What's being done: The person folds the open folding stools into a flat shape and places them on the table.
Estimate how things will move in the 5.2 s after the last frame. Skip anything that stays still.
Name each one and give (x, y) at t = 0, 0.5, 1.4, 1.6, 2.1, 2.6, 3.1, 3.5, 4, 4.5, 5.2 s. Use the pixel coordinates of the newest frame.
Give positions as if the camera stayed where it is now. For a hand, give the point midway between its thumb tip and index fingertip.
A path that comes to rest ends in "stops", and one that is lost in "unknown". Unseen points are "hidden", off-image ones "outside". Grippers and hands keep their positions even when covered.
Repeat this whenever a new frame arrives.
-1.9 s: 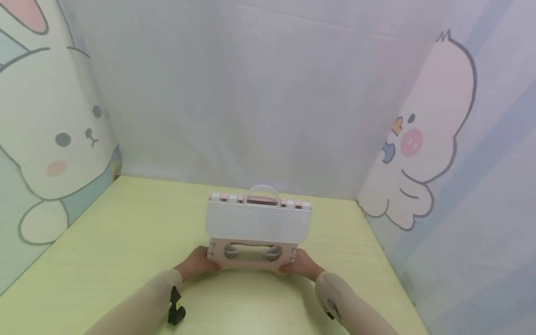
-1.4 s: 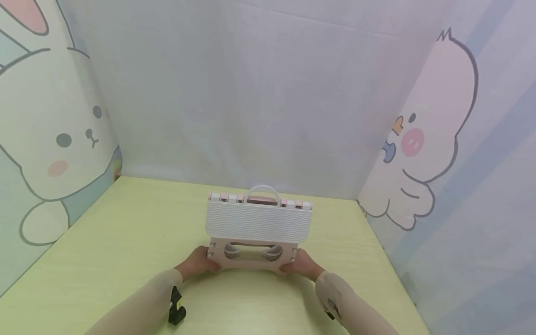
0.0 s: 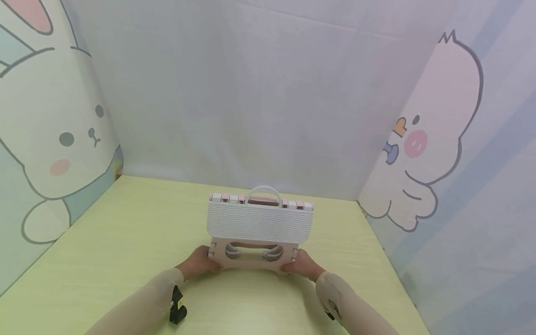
left hand: (220, 267) (220, 267) (216, 268) (216, 268) (216, 269) (216, 269) (216, 269) (216, 269) (215, 267) (216, 267) (210, 259)

